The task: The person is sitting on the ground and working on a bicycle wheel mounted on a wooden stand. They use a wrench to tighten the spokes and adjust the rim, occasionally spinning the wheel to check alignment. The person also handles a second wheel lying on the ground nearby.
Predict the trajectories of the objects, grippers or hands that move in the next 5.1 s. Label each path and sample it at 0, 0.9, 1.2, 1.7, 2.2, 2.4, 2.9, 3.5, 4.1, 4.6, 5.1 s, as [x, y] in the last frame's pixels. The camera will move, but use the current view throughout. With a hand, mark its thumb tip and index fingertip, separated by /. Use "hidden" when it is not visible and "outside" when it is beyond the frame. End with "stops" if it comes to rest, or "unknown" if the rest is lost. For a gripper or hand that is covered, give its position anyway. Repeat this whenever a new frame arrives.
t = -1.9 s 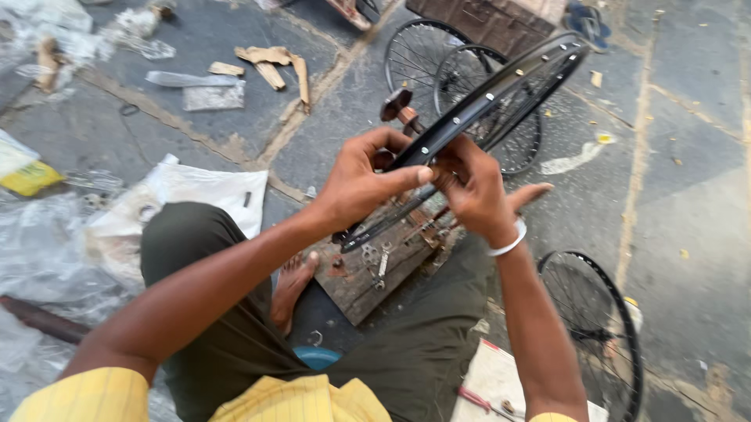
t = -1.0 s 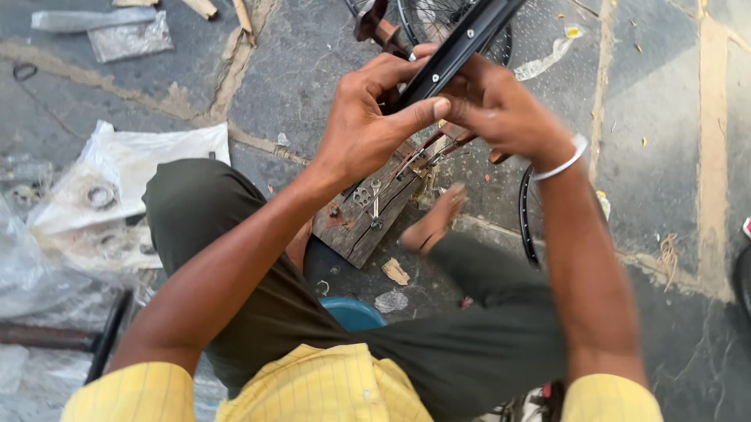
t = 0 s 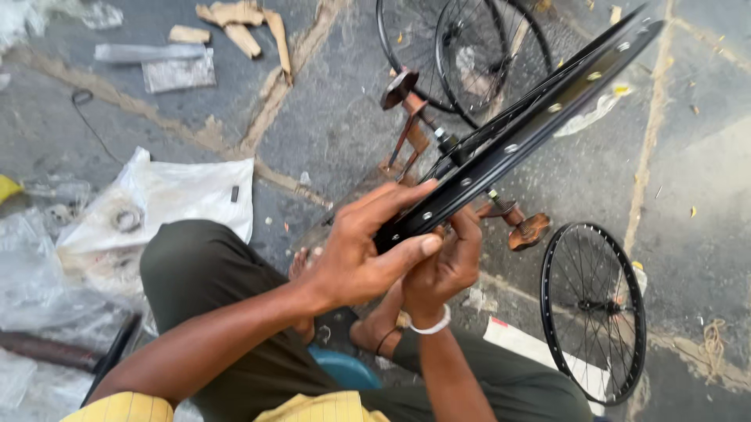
black spoked bicycle wheel: [493, 158] [481, 147] [482, 154] [479, 159] [478, 162] [479, 159] [476, 170] [475, 153] [478, 165] [473, 164] [493, 165]
left hand: [427, 245]/[430, 185] [426, 254]/[419, 204] [426, 255]/[422, 195] [424, 258]/[412, 199] [426, 266]/[426, 213] [428, 261]/[411, 227] [420, 269]/[427, 208] [427, 249]/[411, 196] [428, 260]/[421, 204] [425, 255]/[414, 222] [428, 264]/[422, 211]
right hand: [435, 227]/[448, 210] [424, 230]/[426, 194] [423, 240]/[455, 219] [403, 223]/[437, 210] [430, 243]/[435, 196] [432, 242]/[420, 210] [408, 259]/[435, 231] [440, 241]/[445, 198] [406, 213]/[432, 197] [431, 246]/[430, 205] [425, 260]/[457, 244]

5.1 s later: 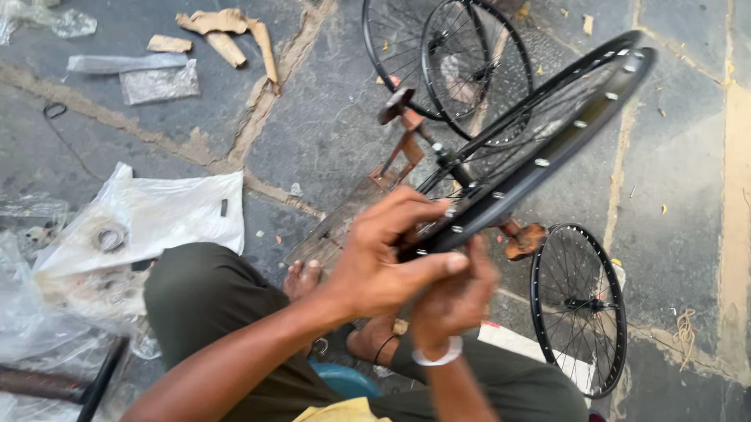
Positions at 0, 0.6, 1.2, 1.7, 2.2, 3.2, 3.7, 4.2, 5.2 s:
black spoked bicycle wheel: [510, 158] [513, 149] [499, 168] [439, 174] [439, 183] [431, 190] [434, 184] [436, 190] [421, 186]
small round metal spoke wrench: hidden hidden hidden [440, 280] [355, 302] [346, 300] [348, 303] [371, 297] [353, 299]
left hand: [455, 262]/[446, 208] [466, 260]/[452, 225] [490, 262]/[481, 184] [323, 211]/[315, 212] [345, 237]/[335, 237] [352, 237]/[331, 243] [352, 233]/[334, 238] [341, 238]/[336, 238] [345, 229]/[334, 234]
right hand: [448, 256]/[478, 240] [467, 243]/[446, 200] [468, 217]/[460, 209] [447, 281]/[445, 276] [340, 310]/[353, 292] [328, 294]/[346, 290] [333, 294]/[351, 302] [347, 277]/[376, 298] [337, 301]/[352, 289]

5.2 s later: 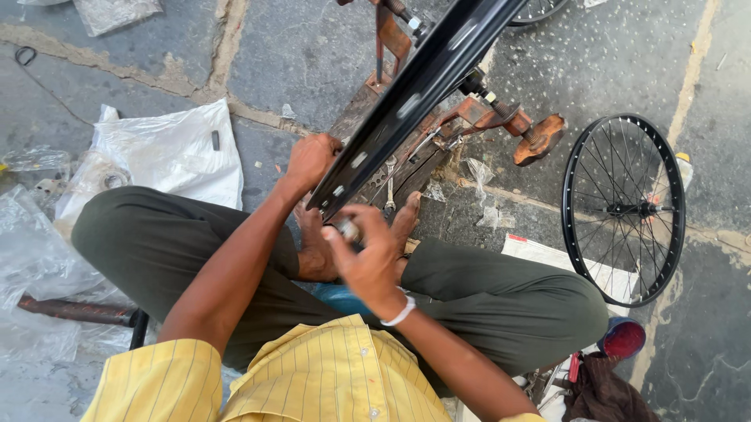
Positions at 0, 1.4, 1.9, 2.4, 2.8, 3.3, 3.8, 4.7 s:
black spoked bicycle wheel: [422, 88] [517, 24] [496, 34] [482, 28] [488, 28] [519, 10] [517, 8] [521, 16]
small round metal spoke wrench: [349, 230] [458, 147] hidden hidden hidden [476, 107] [472, 112] [463, 122]
left hand: [349, 149]/[338, 154] [428, 190]/[409, 122] [402, 186]/[376, 107] [380, 188]/[366, 123] [360, 130]/[382, 149] [423, 163]/[402, 106] [426, 167]/[412, 117] [432, 170]/[411, 88]
right hand: [330, 233]/[347, 219] [420, 136]/[451, 107] [430, 134]/[426, 122] [395, 160]/[390, 132] [365, 192]/[358, 160] [462, 127]/[486, 98] [437, 143]/[424, 95] [441, 148]/[421, 85]

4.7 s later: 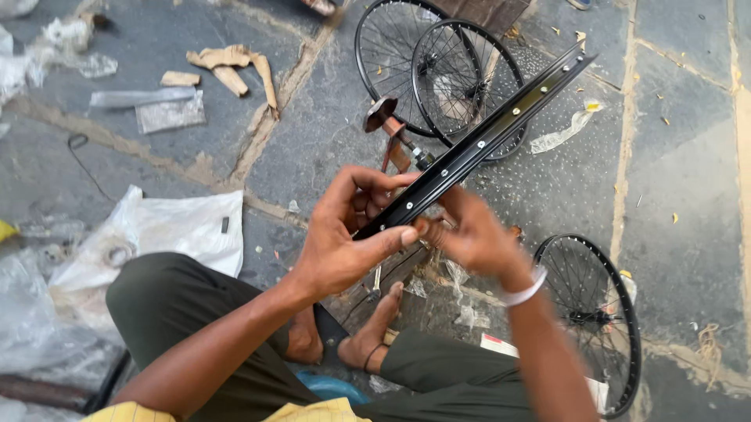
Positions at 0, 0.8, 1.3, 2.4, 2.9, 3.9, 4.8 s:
black spoked bicycle wheel: [467, 155] [463, 154] [460, 155] [451, 162] [456, 168] [420, 178] [408, 186]
small round metal spoke wrench: [432, 212] [432, 214] [432, 216] hidden [416, 225] hidden hidden
left hand: [413, 236]/[400, 187] [410, 240]/[401, 196] [410, 235]/[404, 197] [383, 252]/[372, 208] [392, 246]/[385, 207] [277, 219]/[289, 227] [333, 280]/[322, 257]
right hand: [418, 228]/[405, 188] [427, 222]/[408, 212] [406, 213]/[406, 195] [389, 250]/[380, 209] [395, 220]/[404, 200] [383, 260]/[383, 274] [363, 252]/[377, 281]

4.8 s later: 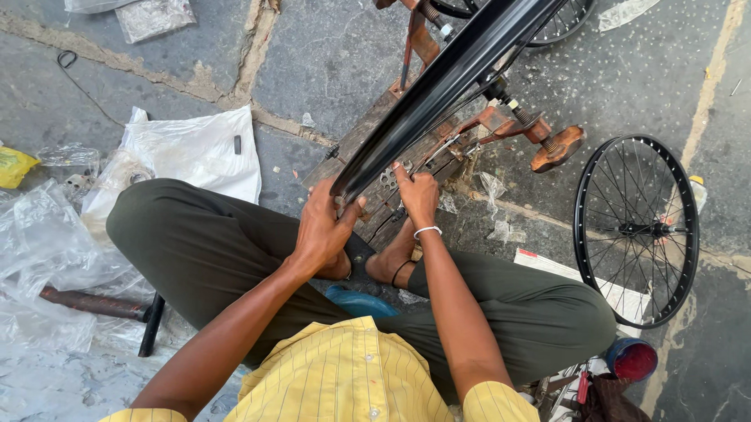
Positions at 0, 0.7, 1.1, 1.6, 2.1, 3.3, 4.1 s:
black spoked bicycle wheel: [446, 82] [445, 83] [484, 72] [443, 96] [461, 90] [465, 94] [428, 104]
left hand: [361, 202]/[347, 176] [361, 193]/[347, 194] [505, 100]/[486, 27] [368, 206]/[353, 193] [410, 178]/[387, 129] [365, 194]/[343, 145] [363, 203]/[352, 190]
right hand: [394, 165]/[411, 195] [395, 167]/[411, 197] [405, 175]/[413, 185] [397, 168]/[412, 193] stops

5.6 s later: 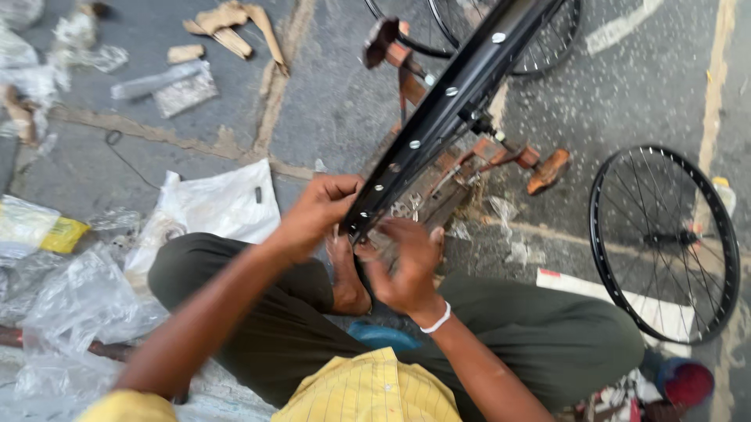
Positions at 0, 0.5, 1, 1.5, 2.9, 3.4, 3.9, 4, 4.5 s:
black spoked bicycle wheel: [444, 111] [452, 124] [456, 127] [484, 119] [454, 118] stops
left hand: [368, 198]/[378, 208] [387, 231]/[378, 226] [372, 240]/[367, 228] [363, 208]/[394, 212] [383, 204]/[397, 191] [378, 223]/[365, 225] [365, 224]/[379, 225] [366, 226]/[384, 227] [387, 237]/[362, 229]
right hand: [373, 250]/[384, 225] [358, 243]/[362, 229] [361, 252]/[361, 233] [351, 257]/[358, 242] [371, 245]/[377, 237] [368, 244]/[376, 231] [370, 246]/[377, 236] [370, 247]/[376, 235] [374, 242]/[381, 228]

